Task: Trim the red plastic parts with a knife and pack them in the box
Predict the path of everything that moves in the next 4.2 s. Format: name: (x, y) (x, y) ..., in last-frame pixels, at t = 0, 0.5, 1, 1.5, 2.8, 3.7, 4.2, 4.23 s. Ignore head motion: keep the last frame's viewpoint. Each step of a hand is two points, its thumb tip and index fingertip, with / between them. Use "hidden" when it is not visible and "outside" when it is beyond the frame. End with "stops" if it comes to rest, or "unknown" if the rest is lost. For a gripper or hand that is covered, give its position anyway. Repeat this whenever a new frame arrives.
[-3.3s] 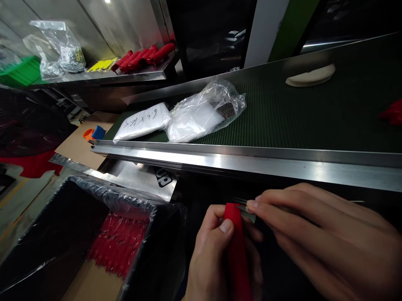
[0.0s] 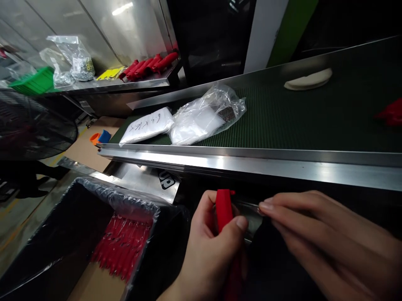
red plastic part: (230, 242) (234, 245) (234, 242) (237, 243) (241, 249) (238, 248) stops
craft knife with cream handle: hidden (294, 205) (295, 207) (296, 211) (303, 220) (303, 213) (300, 213) (300, 213)
left hand: (245, 212)/(232, 214) (259, 223)/(240, 220) (247, 227)/(244, 225) (249, 223)/(255, 227) (256, 235)/(256, 238) (244, 226)/(256, 233) (237, 220)/(259, 235) (238, 220)/(260, 235)

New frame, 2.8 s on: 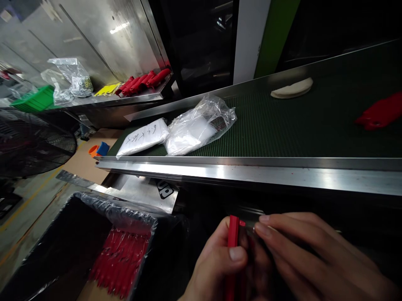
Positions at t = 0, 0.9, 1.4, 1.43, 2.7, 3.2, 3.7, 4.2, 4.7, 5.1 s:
red plastic part: (234, 263) (231, 262) (231, 262) (231, 262) (293, 97) (293, 123) stops
red plastic part: (383, 111) (383, 111) (383, 111) (383, 111) (383, 111) outside (262, 222) (241, 258) (238, 260) (236, 260)
craft knife with cream handle: (289, 230) (288, 223) (287, 222) (287, 223) hidden hidden hidden (287, 216) (278, 219) (286, 231)
left hand: (242, 250)/(245, 251) (232, 239)/(244, 246) (227, 233)/(247, 248) (227, 233)/(248, 248) (311, 100)/(304, 91) outside (282, 198)/(294, 199) (231, 223)/(249, 231) (226, 222)/(242, 231) (222, 219)/(239, 225)
right hand: (283, 249)/(259, 234) (279, 240)/(257, 227) (277, 244)/(250, 227) (278, 245)/(250, 227) unknown

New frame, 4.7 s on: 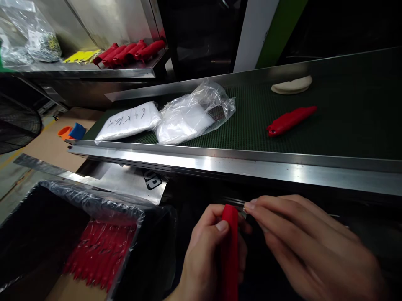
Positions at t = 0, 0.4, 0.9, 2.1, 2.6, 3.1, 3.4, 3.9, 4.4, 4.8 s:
red plastic part: (230, 253) (228, 253) (223, 248) (216, 227) (224, 239) (225, 256) (225, 258) (227, 266) (229, 268) (244, 279)
craft knife with cream handle: (280, 215) (286, 227) (281, 248) hidden (266, 264) (283, 213) (289, 217) (303, 222) (295, 232) (319, 219)
left hand: (224, 218)/(239, 226) (220, 215)/(236, 220) (216, 206)/(229, 208) (210, 194)/(222, 200) (233, 211)/(230, 209) (245, 223)/(234, 223) (247, 226)/(235, 227) (249, 246)/(252, 251) (243, 239)/(254, 247) (257, 280)/(269, 281)
right hand: (272, 224)/(248, 209) (268, 235)/(244, 218) (262, 254)/(237, 242) unknown

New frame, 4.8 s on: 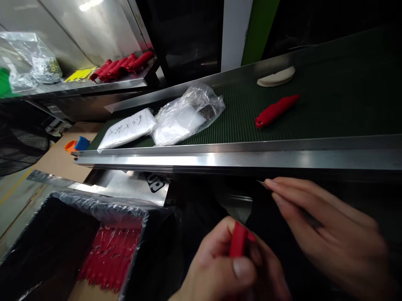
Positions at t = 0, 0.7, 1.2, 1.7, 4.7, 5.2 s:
red plastic part: (237, 259) (222, 270) (232, 283) (216, 273) (162, 213) (195, 216)
craft knife with cream handle: (298, 196) (289, 202) (301, 193) (290, 218) (294, 135) (294, 135)
small clear plastic bag: hidden hidden hidden hidden (184, 166) (199, 207)
left hand: (239, 251)/(251, 252) (221, 226)/(248, 252) (232, 245)/(259, 284) (226, 225)/(247, 251) (173, 207)/(177, 195) (203, 220)/(191, 199)
right hand: (280, 207)/(265, 191) (280, 230)/(251, 223) (291, 216)/(271, 208) (268, 223)/(254, 203) (179, 154)/(190, 162) (198, 212)/(195, 207)

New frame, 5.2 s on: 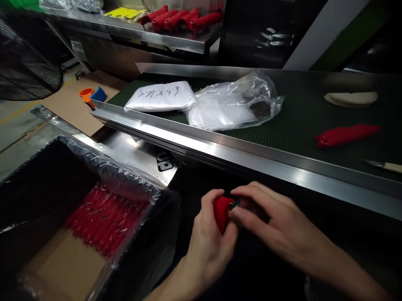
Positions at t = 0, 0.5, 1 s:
red plastic part: (222, 213) (258, 213) (277, 235)
small clear plastic bag: (233, 206) (243, 231) (241, 211)
left hand: (229, 220)/(222, 194) (236, 228)/(245, 206) (233, 203)/(228, 205)
right hand: (237, 212)/(231, 205) (282, 222)/(274, 213) (322, 274)/(313, 265)

